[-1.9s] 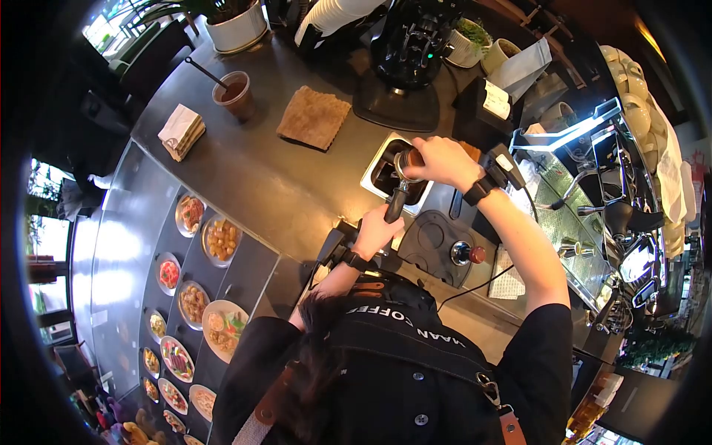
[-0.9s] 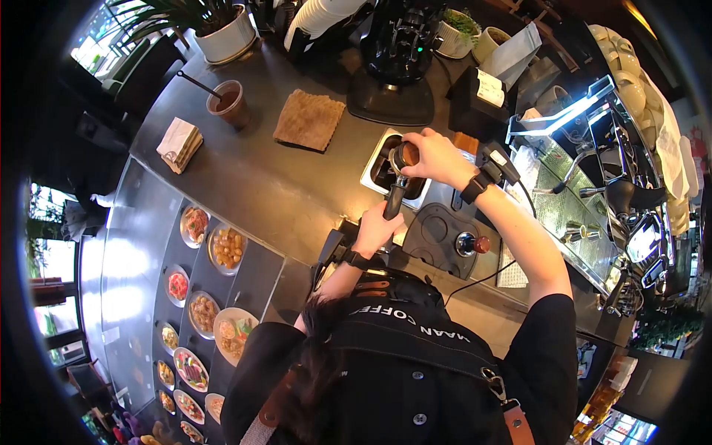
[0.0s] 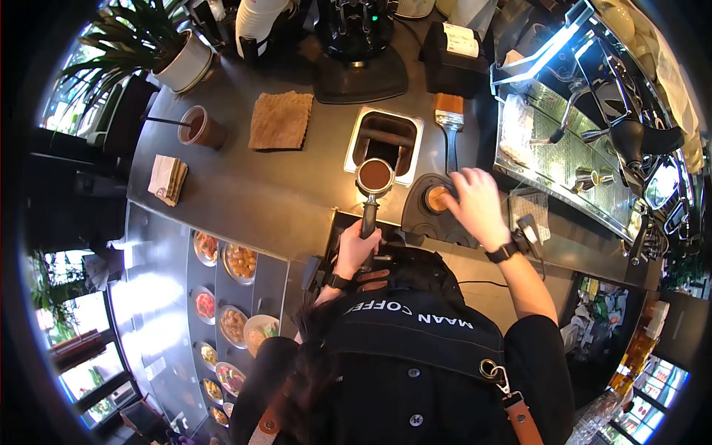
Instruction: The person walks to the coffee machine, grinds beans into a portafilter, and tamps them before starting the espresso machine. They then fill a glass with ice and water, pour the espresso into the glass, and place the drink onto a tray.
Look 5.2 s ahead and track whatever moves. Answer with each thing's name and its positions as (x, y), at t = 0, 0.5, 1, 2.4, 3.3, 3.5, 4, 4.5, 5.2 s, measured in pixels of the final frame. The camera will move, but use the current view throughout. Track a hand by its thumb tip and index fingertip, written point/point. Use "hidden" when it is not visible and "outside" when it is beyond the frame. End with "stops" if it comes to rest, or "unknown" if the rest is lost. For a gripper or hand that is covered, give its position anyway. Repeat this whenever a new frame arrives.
portafilter with black handle: (373, 191) (379, 183) (374, 189) (385, 186) (587, 242) (612, 238) (635, 215) (628, 203) (629, 200)
steel tamper with red-brown handle: (465, 194) (461, 181) (372, 164) (491, 204) (496, 218) stops
left hand: (379, 230)/(376, 236) (384, 221)/(379, 226) (384, 221)/(380, 224) (385, 225)/(382, 229) (554, 282)/(554, 277) (580, 277)/(577, 269) (601, 243)/(600, 223) (592, 214)/(588, 194) (596, 206)/(592, 193)
right hand: (450, 194)/(458, 176) (462, 181)/(475, 179) (370, 163)/(384, 152) (490, 198)/(504, 203) (561, 271)/(553, 257) (589, 260)/(579, 253) (609, 216)/(600, 214) (604, 193)/(595, 191) (606, 183)/(599, 178)

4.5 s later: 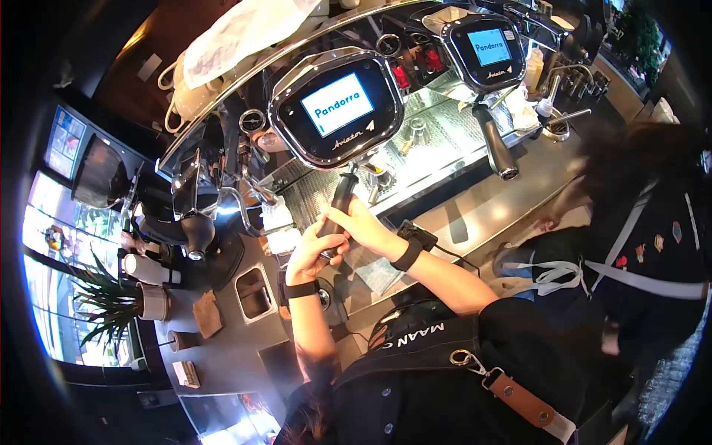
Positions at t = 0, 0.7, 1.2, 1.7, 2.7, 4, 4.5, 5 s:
portafilter with black handle: (344, 189) (337, 188) (362, 183) (358, 213) stops
small metal espresso cup: (382, 178) (382, 178) (382, 178) (382, 178) (398, 166) (382, 184) (364, 179) (363, 179)
left hand: (341, 238)/(340, 216) (329, 232)/(332, 217) (384, 220)/(375, 207) (318, 171)/(289, 140) (356, 131)/(333, 102) (339, 136)/(313, 103) (313, 288)/(298, 274) (311, 303)/(307, 299)
right hand: (326, 211)/(328, 215) (319, 201)/(323, 199) (352, 206)/(362, 213) (382, 218)/(382, 202) (404, 194)/(407, 185) (392, 191)/(391, 207) (382, 200)/(385, 213) (403, 200)/(398, 217)

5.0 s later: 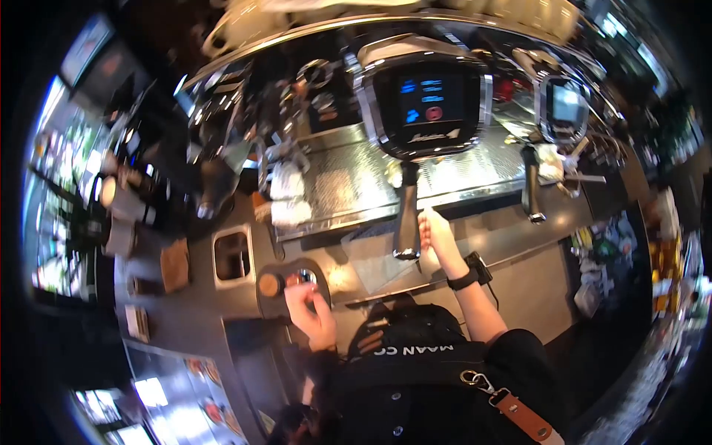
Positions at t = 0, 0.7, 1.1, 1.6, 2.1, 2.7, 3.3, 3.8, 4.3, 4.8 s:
clear drinking glass: hidden hidden hidden hidden (621, 420) (628, 404) (639, 249) (621, 247) (605, 266) (583, 257)
steel ice machine door: hidden (562, 221) (562, 221) (562, 221) (562, 221) (562, 221) (562, 221) (567, 225) (575, 226) (580, 243)
left hand: (316, 292)/(313, 286) (489, 331)/(485, 332) (564, 362)/(561, 363) (611, 341)/(609, 340) (627, 327)/(624, 328) (628, 320)/(627, 318) (646, 264)/(646, 242) (623, 246)/(619, 243) (607, 262)/(602, 265) (583, 251)/(582, 256)
right hand: (429, 209)/(418, 224) (511, 340)/(499, 346) (562, 380)/(559, 383) (606, 400)/(605, 406) (619, 417)/(619, 426) (632, 403)/(633, 412) (643, 254)/(633, 252) (606, 223)/(605, 211) (604, 229)/(606, 226) (594, 226)/(592, 226)

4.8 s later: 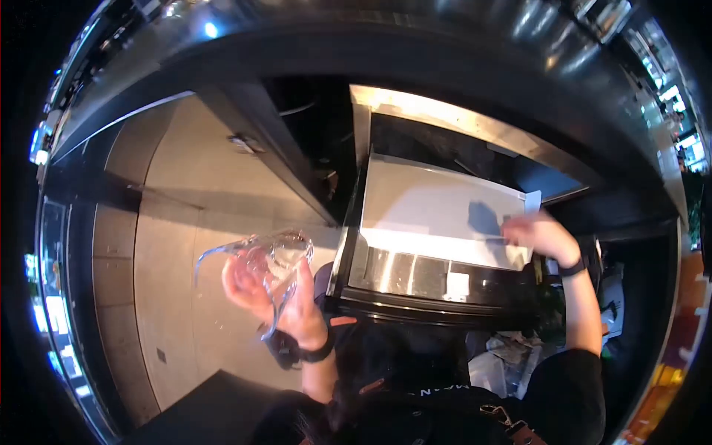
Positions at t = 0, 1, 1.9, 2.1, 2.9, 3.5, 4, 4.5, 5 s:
clear drinking glass: (258, 276) (339, 287) (333, 291) (336, 290) (341, 288) (342, 285) (342, 287) (336, 289) (348, 293)
metal ice scoop: hidden (453, 156) (459, 117) (464, 133) hidden hidden (447, 138) hidden hidden
left hand: (299, 261)/(232, 260) (370, 281)/(323, 268) (368, 282)/(318, 273) (369, 282)/(320, 273) (371, 286)/(321, 276) (368, 281)/(322, 272) (370, 281)/(320, 272) (369, 278)/(321, 270) (377, 278)/(325, 271)
right hand: (510, 234)/(507, 233) (480, 162)/(492, 167) (473, 127)/(469, 122) (474, 139)/(477, 138) (461, 125)/(467, 119) (463, 103)/(464, 95) (462, 137)/(468, 137) (462, 124)/(470, 123) (438, 129)/(440, 130)

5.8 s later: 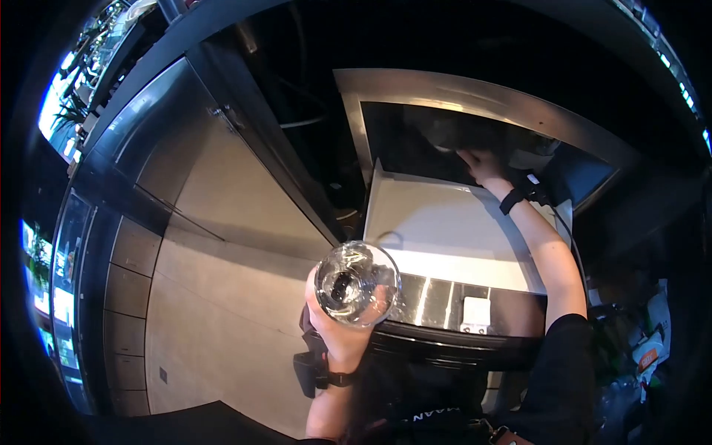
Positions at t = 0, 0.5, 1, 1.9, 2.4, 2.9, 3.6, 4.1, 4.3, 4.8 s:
clear drinking glass: (356, 284) (364, 277) (364, 259) (360, 266) (363, 266) (325, 279) (283, 291) hidden hidden hidden
steel ice machine door: (458, 280) (458, 280) (458, 280) (458, 280) (458, 280) (458, 280) (468, 298) (426, 3) hidden hidden
metal ice scoop: (436, 131) (466, 150) (474, 202) (453, 244) (469, 215) (513, 160) hidden hidden hidden hidden
left hand: (384, 290)/(324, 266) (383, 289)/(329, 262) (377, 288)/(330, 249) (377, 293)/(326, 255) (376, 294)/(324, 255) (368, 295)/(309, 269) (332, 287)/(274, 273) unknown
right hand: (459, 152)/(463, 159) (497, 177)/(498, 170) (549, 225)/(535, 215) (540, 251)/(530, 223) (562, 224)/(547, 204) (521, 167)/(522, 151) (482, 361)/(468, 357) outside unknown

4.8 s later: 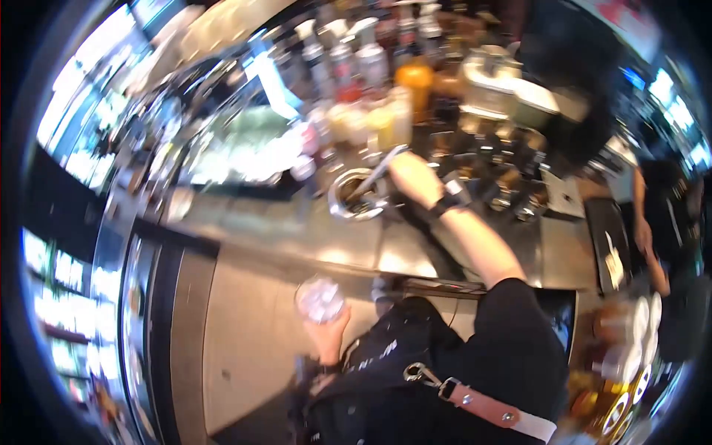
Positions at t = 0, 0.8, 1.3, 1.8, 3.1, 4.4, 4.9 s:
clear drinking glass: (320, 301) (365, 191) (375, 182) stops
left hand: (351, 309)/(315, 288) (376, 209)/(353, 183) (386, 199)/(359, 173) (388, 201)/(360, 178) (390, 198)/(362, 174) (395, 195)/(367, 172) (396, 196)/(369, 173)
right hand: (397, 170)/(396, 168) (367, 155)/(364, 153) stops

